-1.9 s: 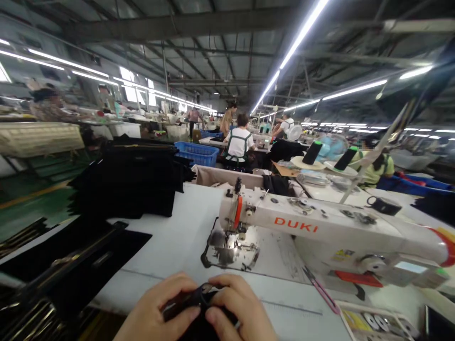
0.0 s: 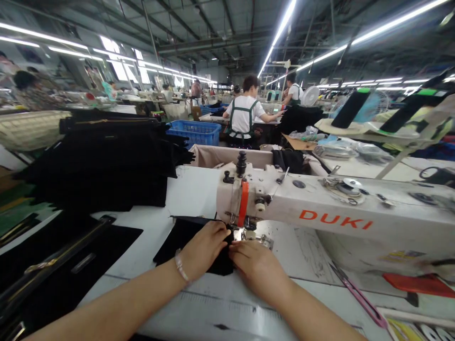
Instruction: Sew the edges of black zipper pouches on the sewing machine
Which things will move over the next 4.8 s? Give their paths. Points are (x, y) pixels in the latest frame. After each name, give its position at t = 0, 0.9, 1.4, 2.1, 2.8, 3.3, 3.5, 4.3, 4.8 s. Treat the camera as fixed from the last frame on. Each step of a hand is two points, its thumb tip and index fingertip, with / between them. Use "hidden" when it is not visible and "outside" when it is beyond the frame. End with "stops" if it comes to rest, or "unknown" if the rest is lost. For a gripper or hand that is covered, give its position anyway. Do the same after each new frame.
black zipper pouch: (189, 242) (193, 236) (194, 236) (195, 237) (199, 229) (201, 229) (201, 229) (201, 210) (201, 206)
left hand: (225, 239)/(232, 233) (223, 247)/(235, 236) (222, 253)/(233, 237) (218, 255)/(233, 245) (223, 254)/(235, 251) (224, 261)/(233, 260) (222, 260)/(231, 262) (226, 232)/(232, 235) (220, 224)/(232, 224)
right hand: (234, 258)/(228, 257) (233, 259)/(225, 259) (235, 262)/(226, 260) (238, 273)/(237, 266) (234, 274)/(228, 275) (236, 276)/(229, 278) (240, 271)/(232, 268) (240, 261)/(232, 246) (240, 260)/(233, 247)

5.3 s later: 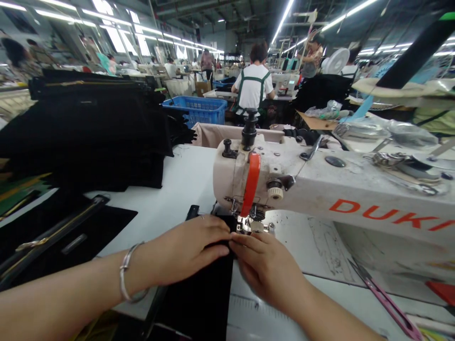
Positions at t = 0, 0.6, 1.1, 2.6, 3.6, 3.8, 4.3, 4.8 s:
black zipper pouch: (196, 284) (205, 259) (205, 255) (209, 232) (210, 191) (210, 189) (209, 188) (194, 249)
left hand: (225, 256)/(234, 244) (217, 328)/(233, 263) (195, 309)/(213, 297) (216, 282)/(227, 284) (231, 219)/(234, 222) (231, 215)/(235, 216) (231, 215)/(235, 217) (227, 294)/(238, 260)
right hand: (242, 258)/(228, 246) (250, 263)/(239, 262) (227, 328)/(221, 321) (236, 302)/(222, 290) (243, 247)/(236, 230) (243, 246)/(235, 230) (242, 245)/(235, 231) (253, 250)/(235, 243)

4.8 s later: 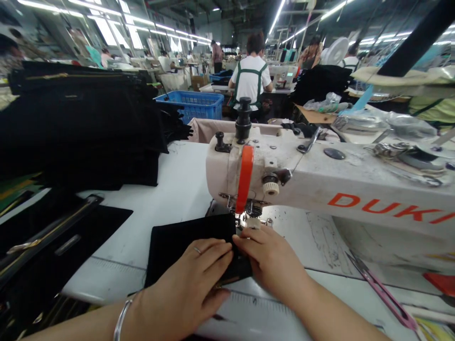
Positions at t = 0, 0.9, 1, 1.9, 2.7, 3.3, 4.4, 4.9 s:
black zipper pouch: (191, 246) (191, 209) (190, 207) (192, 204) (194, 200) (192, 202) hidden hidden
left hand: (225, 290)/(235, 256) (223, 240)/(232, 224) (220, 237)/(230, 226) (229, 229)/(233, 229) (230, 221)/(232, 221) (228, 222)/(231, 226) unknown
right hand: (251, 246)/(232, 240) (250, 240)/(236, 227) (251, 236)/(242, 228) (243, 236)/(236, 236) (246, 229)/(238, 228) (244, 230)/(233, 228) unknown

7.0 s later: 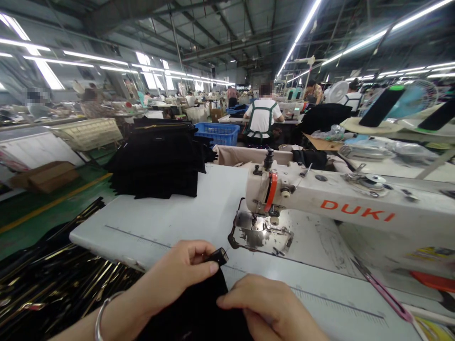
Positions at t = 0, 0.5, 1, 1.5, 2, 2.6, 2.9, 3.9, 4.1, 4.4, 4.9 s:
black zipper pouch: (201, 308) (217, 223) (217, 228) (218, 228) (221, 225) (222, 223) (222, 226) (223, 222) (223, 221) (224, 219) (222, 206)
left hand: (220, 267)/(220, 267) (251, 210)/(251, 208) (247, 232)/(256, 226) (247, 231)/(256, 226) (245, 249)/(252, 245) (245, 243)/(257, 240) (245, 252)/(257, 249) (249, 245)/(255, 246) (250, 246)/(254, 246) (247, 245)/(253, 247) (251, 229)/(255, 231)
right hand: (245, 308)/(219, 310) (252, 241)/(250, 244) (257, 249)/(249, 247) (255, 251)/(246, 250) (295, 256)/(275, 250) (258, 263)/(252, 258) (257, 261)/(252, 260) (266, 252)/(259, 250) (265, 251)/(257, 248) (264, 253)/(253, 247) (265, 249)/(255, 235)

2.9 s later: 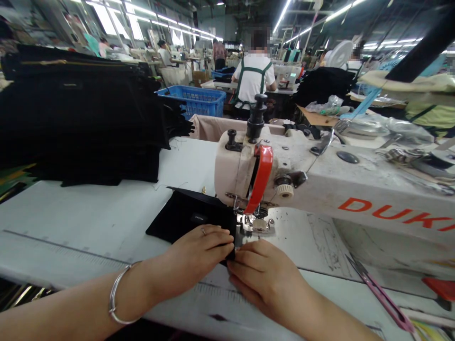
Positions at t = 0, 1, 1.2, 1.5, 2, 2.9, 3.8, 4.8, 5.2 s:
black zipper pouch: (193, 218) (196, 213) (196, 212) (197, 209) (196, 192) (191, 277) (202, 252) (202, 262) (203, 262)
left hand: (219, 256)/(234, 251) (223, 250)/(231, 249) (225, 251)/(231, 250) (222, 248)/(229, 251) (228, 225)/(234, 226) (220, 234)/(235, 228) (185, 291)/(204, 270) (210, 325)/(225, 324) (211, 334)/(227, 334)
right hand: (232, 275)/(226, 272) (246, 259)/(236, 256) (245, 258)/(234, 254) (243, 260)/(229, 253) (245, 251)/(234, 234) (243, 250)/(231, 234) (228, 308)/(227, 281) outside outside

